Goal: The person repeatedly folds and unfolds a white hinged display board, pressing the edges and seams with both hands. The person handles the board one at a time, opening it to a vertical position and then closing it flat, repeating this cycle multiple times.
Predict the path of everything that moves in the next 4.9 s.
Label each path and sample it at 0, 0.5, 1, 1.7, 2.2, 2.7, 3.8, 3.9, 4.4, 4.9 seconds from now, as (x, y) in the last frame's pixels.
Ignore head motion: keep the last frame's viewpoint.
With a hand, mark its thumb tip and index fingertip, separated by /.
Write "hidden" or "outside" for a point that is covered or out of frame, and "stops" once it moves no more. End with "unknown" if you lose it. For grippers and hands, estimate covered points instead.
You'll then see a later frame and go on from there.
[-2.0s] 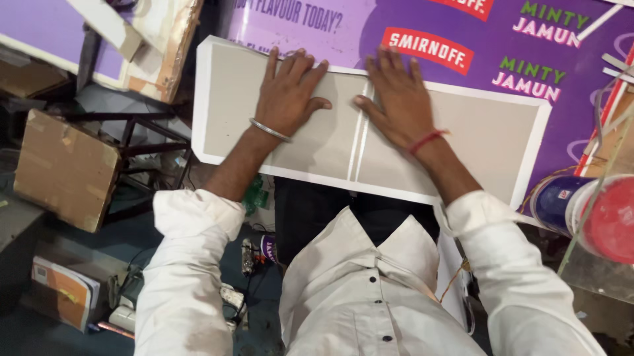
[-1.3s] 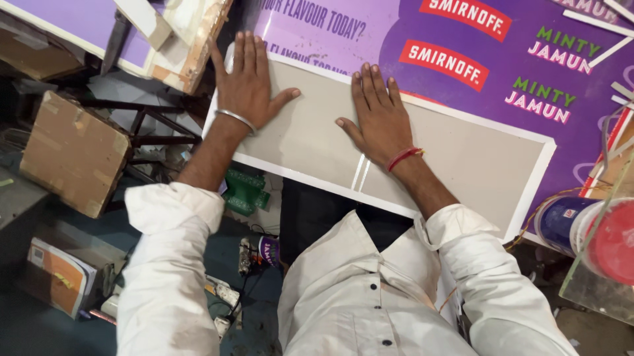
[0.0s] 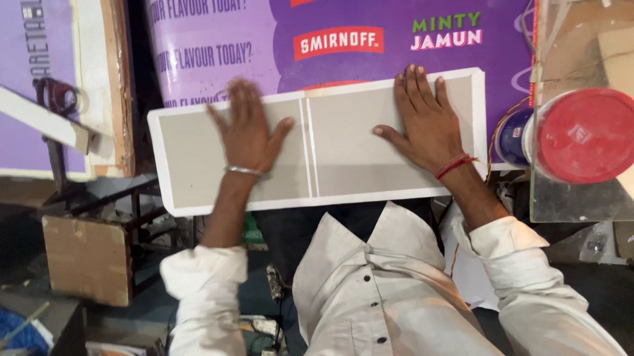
white-edged grey hinged board: (309, 146) (311, 148) (309, 151) (304, 152) (315, 153) (308, 157) (244, 119) (235, 113) (288, 134) (296, 149)
left hand: (294, 120)/(251, 81) (300, 123)/(264, 81) (237, 123)/(181, 102) (234, 120)/(177, 93) (273, 148)/(253, 121) (284, 228)/(276, 227) unknown
right hand: (374, 128)/(402, 75) (379, 138)/(403, 84) (393, 132)/(433, 81) (406, 134)/(434, 98) (410, 136)/(439, 97) (346, 158)/(363, 107) (296, 324)/(271, 308) (303, 311)/(281, 296) (355, 105)/(357, 48) (364, 121)/(360, 87)

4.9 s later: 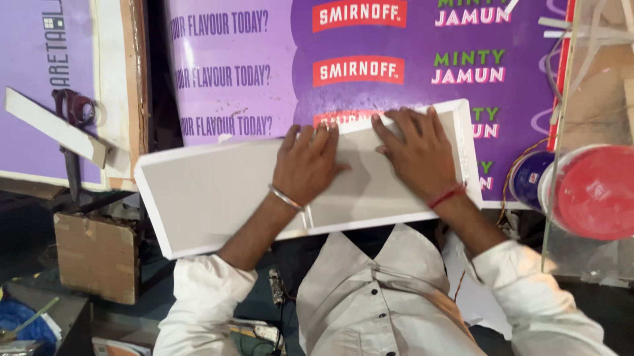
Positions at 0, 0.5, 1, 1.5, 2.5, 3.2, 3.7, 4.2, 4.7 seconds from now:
white-edged grey hinged board: (305, 176) (306, 179) (303, 187) (302, 188) (311, 188) (311, 200) (317, 190) (313, 190) (311, 197)
left hand: (346, 165)/(333, 123) (351, 176)/(330, 128) (346, 171)/(335, 147) (246, 173)/(234, 149) (249, 176)/(178, 145) (307, 178)/(268, 143) (402, 184)/(390, 142) (407, 186)/(388, 135) (405, 194)/(388, 147)
right hand: (375, 151)/(373, 118) (406, 151)/(440, 111) (364, 162)/(383, 113) (325, 170)/(336, 118) (265, 192)/(267, 139) (379, 176)/(405, 134) (397, 171)/(422, 130) (401, 167)/(452, 123) (419, 150)/(459, 116)

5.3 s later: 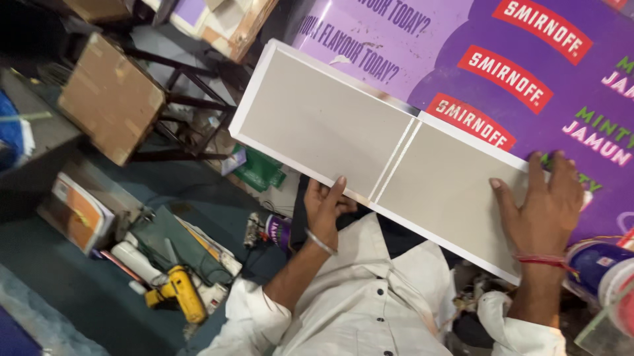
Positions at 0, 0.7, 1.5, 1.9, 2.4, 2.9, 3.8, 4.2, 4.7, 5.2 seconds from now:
white-edged grey hinged board: (394, 160) (444, 88) (439, 173) (398, 284) (399, 280) (396, 278) (401, 284) (398, 287) (397, 285) (393, 289)
left hand: (339, 185)/(333, 181) (385, 115)/(373, 78) (370, 209)/(372, 193) (337, 285)/(353, 277) (399, 178)/(406, 150) (407, 183)/(420, 129) (404, 184)/(413, 140) (404, 180)/(417, 129) (432, 167)/(439, 130) (410, 174)/(416, 142)
right hand: (490, 182)/(530, 162) (500, 186)/(527, 160) (514, 198)/(512, 184) (437, 189)/(438, 181) (411, 184)/(405, 173) (507, 193)/(520, 188) (500, 202)/(516, 192) (492, 194)/(516, 188) (486, 187)/(535, 165) (466, 189)/(477, 175)

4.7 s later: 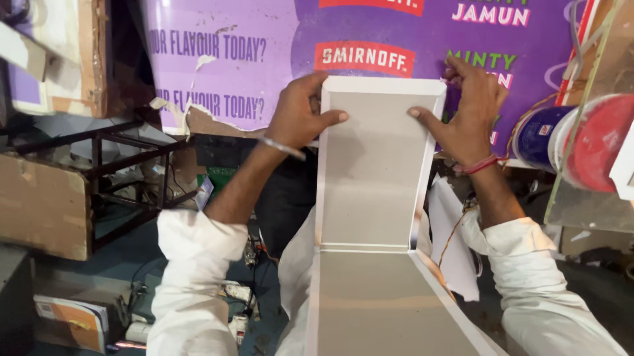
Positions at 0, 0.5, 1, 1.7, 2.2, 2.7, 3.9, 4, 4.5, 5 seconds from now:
white-edged grey hinged board: (366, 247) (364, 252) (371, 199) (385, 183) (327, 32) (364, 63) hidden hidden hidden hidden
white-edged grey hinged board: (625, 170) (625, 170) (625, 170) (625, 170) (625, 170) (625, 170) (625, 170) (625, 170) outside (425, 107)
left hand: (349, 117)/(339, 77) (335, 133)/(324, 100) (394, 121)/(383, 75) (316, 187)/(340, 178) outside (278, 42)/(261, 33) (278, 46)/(274, 44) (276, 42)/(272, 42) (361, 94)/(357, 57) (216, 107)/(190, 76)
right hand: (410, 113)/(446, 69) (395, 124)/(398, 105) (396, 123)/(400, 95) (412, 116)/(421, 107) (473, 121)/(475, 119) (402, 221)/(394, 225) (603, 190)/outside (570, 185)/outside (413, 207)/(413, 174) (419, 88)/outside

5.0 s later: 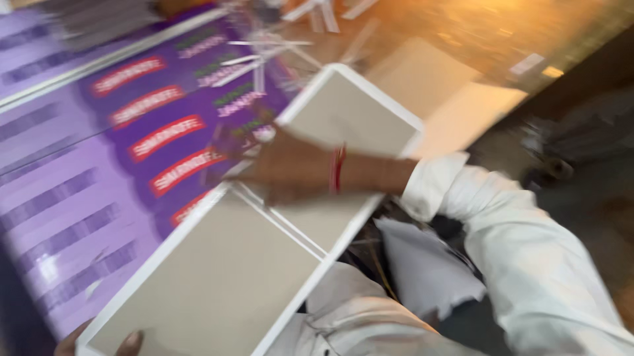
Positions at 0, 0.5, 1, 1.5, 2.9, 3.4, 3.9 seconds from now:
white-edged grey hinged board: (277, 222) (181, 294) (183, 250) (177, 252) (176, 259) (177, 254) (171, 258)
left hand: (149, 313)/(117, 304) outside (113, 244)/(45, 228) (241, 204)/(206, 181) (166, 266)/(126, 243) (176, 253)/(136, 238) (165, 253)/(132, 238)
right hand: (272, 211)/(212, 181) (261, 203)/(230, 182) (231, 190)/(210, 168) (228, 191)/(210, 181) (257, 188)/(245, 162) (187, 231)/(169, 194) (177, 247)/(158, 219)

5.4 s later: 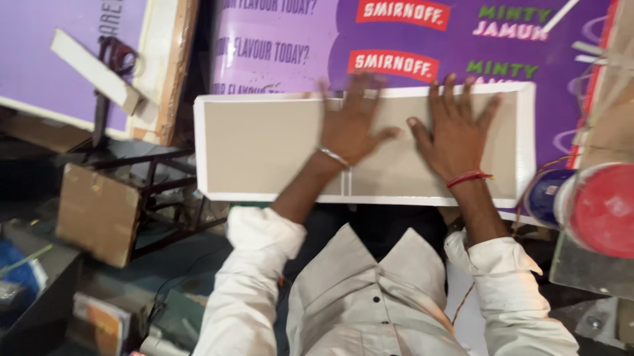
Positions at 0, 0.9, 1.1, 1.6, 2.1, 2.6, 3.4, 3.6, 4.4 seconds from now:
white-edged grey hinged board: (349, 146) (359, 146) (360, 149) (344, 140) (338, 149) (332, 144) (292, 136) (309, 123) (335, 120)
left hand: (395, 129)/(376, 77) (294, 111)/(244, 84) (293, 115)/(244, 88) (333, 204)/(330, 191) (275, 192)/(279, 183) (272, 181)/(264, 174) (321, 77)/(358, 6) (370, 95)/(393, 67) (416, 142)/(413, 88)
right hand: (413, 118)/(439, 81) (447, 107)/(493, 72) (455, 109)/(507, 69) (415, 124)/(447, 77) (344, 149)/(350, 100) (367, 163)/(376, 114) (406, 244)/(407, 235) (421, 234)/(422, 225) (431, 137)/(451, 98)

